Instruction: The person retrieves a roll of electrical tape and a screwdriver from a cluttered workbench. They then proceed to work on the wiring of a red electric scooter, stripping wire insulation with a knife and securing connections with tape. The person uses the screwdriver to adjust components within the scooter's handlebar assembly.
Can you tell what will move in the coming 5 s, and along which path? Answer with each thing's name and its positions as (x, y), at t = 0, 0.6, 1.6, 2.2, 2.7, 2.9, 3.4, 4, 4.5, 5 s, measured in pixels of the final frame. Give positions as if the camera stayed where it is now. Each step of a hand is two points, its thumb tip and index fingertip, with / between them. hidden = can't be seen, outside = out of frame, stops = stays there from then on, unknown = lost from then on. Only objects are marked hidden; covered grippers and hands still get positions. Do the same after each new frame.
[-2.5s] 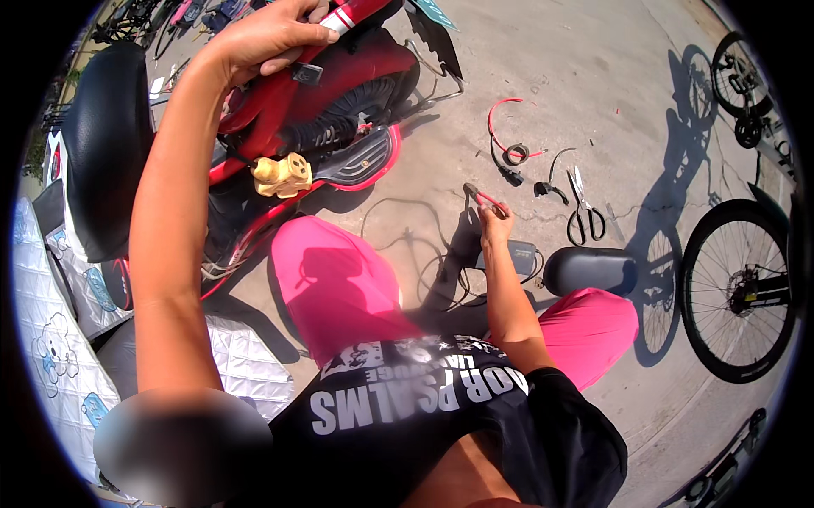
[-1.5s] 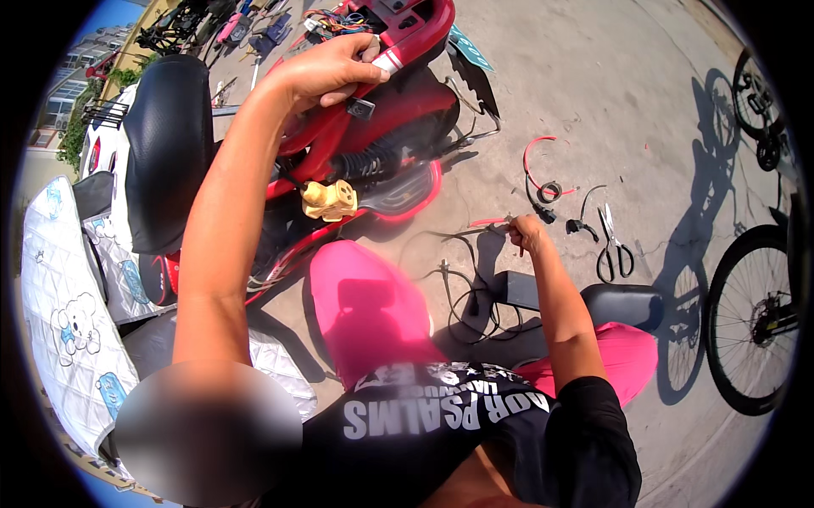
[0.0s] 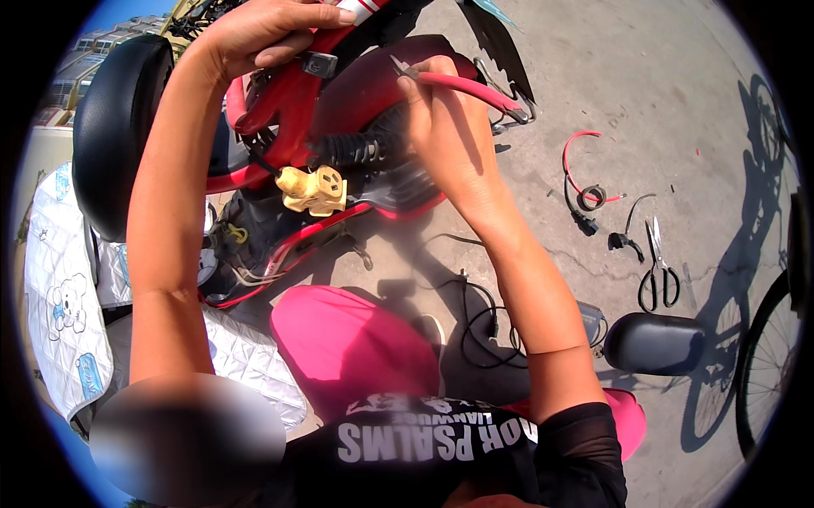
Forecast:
red-handled cutting pliers: (455, 85) (462, 77) (439, 77) (432, 93) (441, 75) (425, 118) (430, 122) (443, 103) (408, 110) (460, 64)
right hand: (403, 85)/(419, 82) (411, 73)/(425, 71) (411, 78)/(419, 75) (418, 79)/(423, 70) (415, 65)/(404, 81) (418, 68)/(407, 61) (424, 70)/(409, 60) (433, 96)/(430, 80) (439, 88)/(426, 61) (413, 69)/(416, 81)

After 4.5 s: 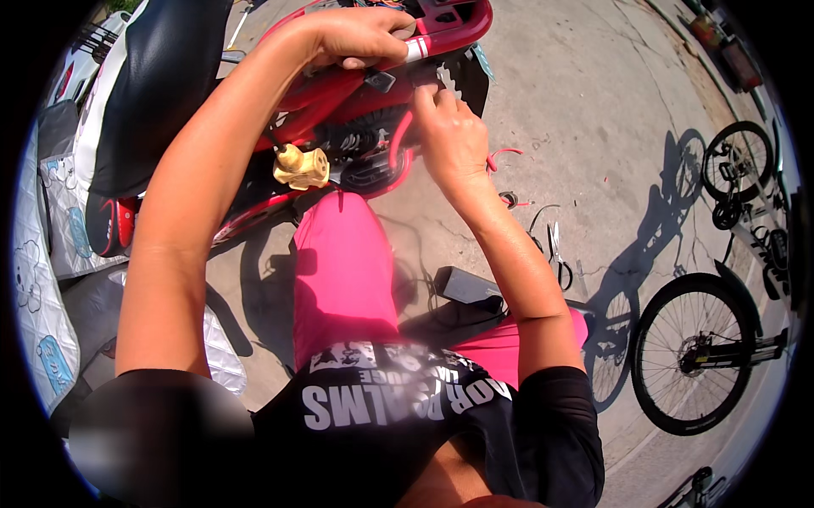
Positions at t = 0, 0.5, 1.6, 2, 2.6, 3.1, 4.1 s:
red-handled cutting pliers: (406, 124) (453, 103) (422, 126) (423, 124) (448, 124) (426, 125) (446, 124)
left hand: (401, 57)/(399, 50) (403, 58)/(403, 51) (408, 60)/(406, 52) (403, 57)/(402, 51) (404, 59)/(404, 52) (407, 57)/(404, 50) (422, 56)/(405, 53)
right hand: (432, 115)/(432, 95) (418, 95)/(416, 104) (436, 122)/(434, 89) (434, 118)/(433, 88) (425, 109)/(406, 111) (432, 117)/(436, 84) (421, 109)/(426, 108)

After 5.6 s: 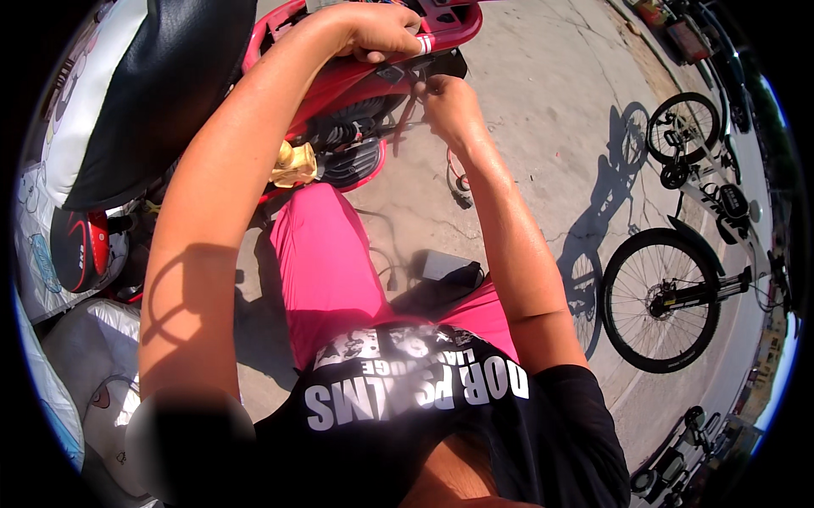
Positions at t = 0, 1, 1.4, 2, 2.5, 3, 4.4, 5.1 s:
red-handled cutting pliers: (408, 112) (396, 112) (419, 131) (412, 106) (415, 131) (427, 125) (435, 186) (432, 121)
right hand: (417, 82)/(419, 95) (385, 96)/(408, 85) (403, 92)/(406, 83) (417, 104)/(422, 97) (411, 92)/(406, 96) (410, 83)/(410, 90) (431, 200)/(428, 194) (435, 145)/(446, 113)

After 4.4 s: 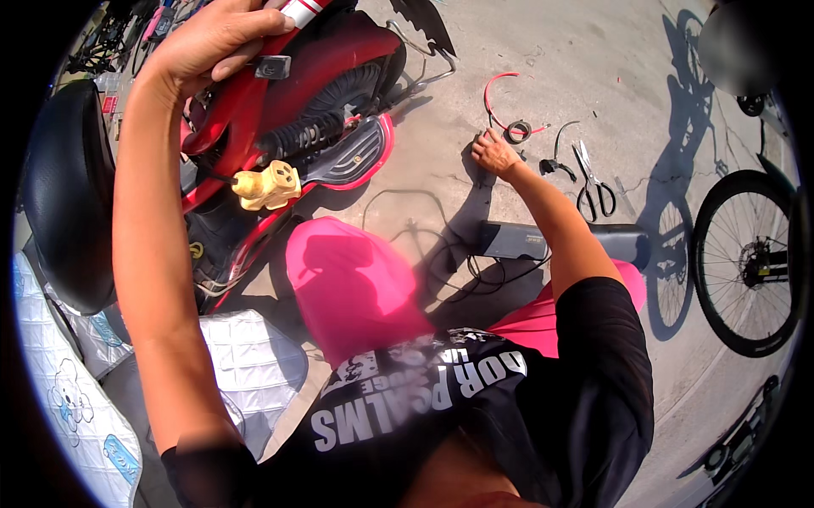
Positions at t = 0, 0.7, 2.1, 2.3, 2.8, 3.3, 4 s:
red-handled cutting pliers: (481, 142) (386, 88) (361, 78) (370, 77) (373, 96) (364, 90) (362, 84)
left hand: (306, 15)/(279, 9) (301, 20)/(288, 21) (306, 22)/(299, 17) (305, 23)/(297, 18) (305, 23)/(289, 19) stops
right hand: (480, 159)/(475, 153) (403, 118)/(399, 71) (371, 98)/(377, 58) (367, 92)/(376, 67) (388, 87)/(335, 91) (364, 105)/(374, 68) (372, 102)/(375, 63)

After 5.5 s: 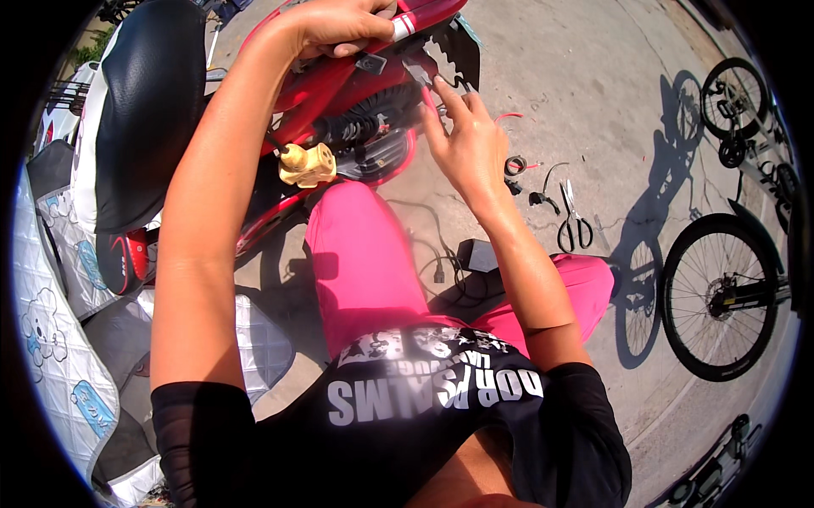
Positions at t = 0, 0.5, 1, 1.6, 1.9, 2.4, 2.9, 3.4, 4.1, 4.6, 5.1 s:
red-handled cutting pliers: (427, 97) (427, 94) (431, 92) (437, 84) (439, 87) (444, 100) (426, 100) stops
left hand: (401, 34)/(378, 31) (410, 30)/(386, 30) (412, 28)/(392, 33) (411, 31)/(395, 31) (408, 29)/(393, 29) (401, 31)/(385, 26) (394, 34)/(379, 28) (397, 34)/(388, 28) (392, 35)/(380, 28) (405, 22)/(382, 35) (405, 25)/(380, 36)
right hand: (427, 113)/(439, 87) (431, 108)/(439, 80) (437, 106)/(441, 77) (453, 103)/(448, 67) (446, 115)/(443, 77) (458, 86)/(419, 87) (426, 115)/(439, 85) (426, 108)/(436, 84) (420, 111)/(437, 86) stops

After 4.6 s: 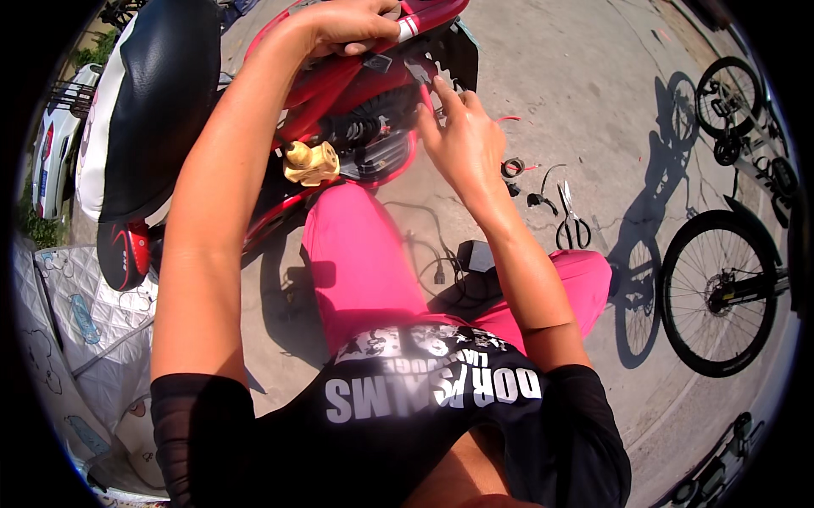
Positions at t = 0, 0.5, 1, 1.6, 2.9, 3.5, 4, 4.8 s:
right hand: (425, 111)/(439, 86) (424, 112)/(439, 85) (429, 102)/(429, 89) (425, 112)/(440, 88) (425, 110)/(442, 84) (425, 107)/(441, 82) (453, 85)/(424, 89) (426, 109)/(439, 83)

